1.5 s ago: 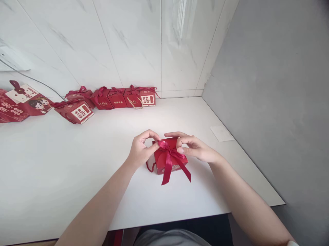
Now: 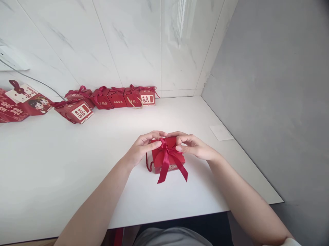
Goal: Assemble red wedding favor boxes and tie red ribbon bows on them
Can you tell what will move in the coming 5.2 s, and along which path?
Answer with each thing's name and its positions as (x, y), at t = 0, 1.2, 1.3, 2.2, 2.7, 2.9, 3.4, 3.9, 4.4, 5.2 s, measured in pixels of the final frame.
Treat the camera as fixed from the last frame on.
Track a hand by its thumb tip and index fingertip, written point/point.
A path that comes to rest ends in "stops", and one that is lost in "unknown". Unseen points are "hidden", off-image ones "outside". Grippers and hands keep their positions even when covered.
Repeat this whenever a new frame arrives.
red favor box with round gold emblem, ribbon bow and cord handles: (168, 155) (170, 162) (171, 164) (168, 165) (165, 161) (164, 160) (167, 159) (167, 156) (169, 143) (164, 136)
left hand: (161, 142)/(162, 145) (161, 148)/(161, 145) (162, 148)/(164, 145) (165, 155)/(168, 151) (162, 152)/(162, 152) (161, 152)/(160, 151) (169, 152)/(166, 149) (163, 162)/(163, 134) (163, 160)/(158, 126) (159, 143)/(152, 120)
right hand: (176, 147)/(186, 151) (174, 152)/(187, 154) (174, 155)/(188, 154) (173, 153)/(186, 157) (173, 154)/(185, 157) (173, 153)/(185, 157) (175, 134)/(178, 151) (181, 139)/(170, 132) (177, 160)/(169, 130) (172, 144)/(175, 120)

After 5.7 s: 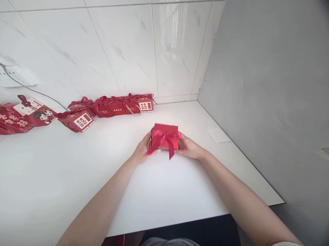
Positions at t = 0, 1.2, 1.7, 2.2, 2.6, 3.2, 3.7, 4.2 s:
red favor box with round gold emblem, ribbon bow and cord handles: (166, 137) (164, 130) (165, 129) (163, 131) stops
right hand: (172, 150)/(171, 126) (175, 134)/(168, 136) (176, 132)/(169, 130) (175, 135)/(173, 128) (204, 128)/(218, 125) (202, 133)/(217, 130) (204, 131)/(218, 129) (198, 126)/(206, 120)

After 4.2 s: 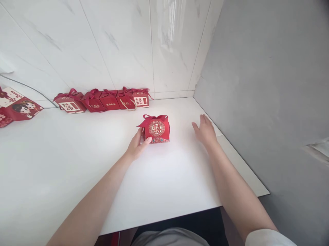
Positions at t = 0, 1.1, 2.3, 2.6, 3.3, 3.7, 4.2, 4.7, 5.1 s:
left hand: (151, 137)/(149, 126) (152, 142)/(149, 126) (145, 133)/(145, 121) (145, 133)/(144, 121) (145, 133)/(144, 122) (145, 133)/(144, 122) (141, 130)/(143, 122) (145, 137)/(148, 123) (146, 134)/(149, 123)
right hand: (194, 123)/(201, 117) (168, 138)/(164, 124) (166, 144)/(164, 125) (166, 145)/(163, 125) (167, 144)/(164, 125) (168, 143)/(164, 124) (170, 136)/(167, 123) (168, 134)/(164, 124) (169, 133)/(164, 124)

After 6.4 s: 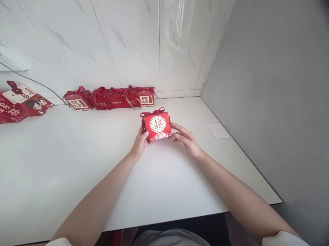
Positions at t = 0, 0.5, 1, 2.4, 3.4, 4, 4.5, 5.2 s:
red favor box with round gold emblem, ribbon bow and cord handles: (157, 126) (155, 126) (157, 125) (164, 124) (164, 129) (162, 126) stops
left hand: (148, 131)/(149, 121) (146, 128)/(149, 125) (144, 125)/(151, 126) (146, 130)/(151, 123) (157, 139)/(156, 129) (145, 135)/(149, 135) (140, 136)/(133, 118) (128, 129)/(121, 109)
right hand: (175, 135)/(170, 123) (173, 140)/(167, 125) (170, 142)/(171, 122) (175, 131)/(171, 135) (180, 133)/(177, 124) (182, 132)/(178, 127) (206, 116)/(199, 114) (217, 114)/(206, 117)

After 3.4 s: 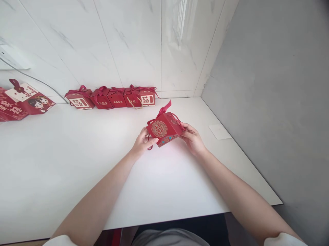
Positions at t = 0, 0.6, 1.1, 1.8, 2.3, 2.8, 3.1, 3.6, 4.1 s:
red favor box with round gold emblem, ribbon bow and cord handles: (165, 128) (162, 126) (162, 127) (162, 127) (160, 141) (167, 145) (170, 148) (162, 132) (161, 138)
left hand: (158, 139)/(157, 129) (145, 135)/(149, 134) (140, 135)/(134, 117) (129, 128)/(122, 108) (145, 154)/(150, 127) unknown
right hand: (181, 132)/(178, 124) (183, 132)/(179, 127) (207, 116)/(200, 114) (218, 114)/(207, 117) (182, 138)/(180, 125) (175, 146)/(167, 133) (182, 138)/(174, 121) (180, 134)/(176, 120) (181, 135)/(175, 124)

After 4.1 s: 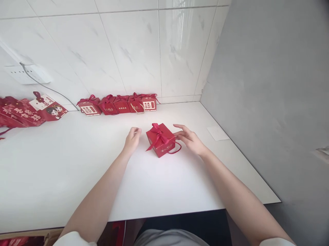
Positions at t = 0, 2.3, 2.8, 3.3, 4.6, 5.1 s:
right hand: (179, 136)/(174, 126) (178, 153)/(177, 153) (174, 152)/(173, 153) (174, 150)/(172, 154) (173, 147)/(169, 150) (173, 146)/(170, 149)

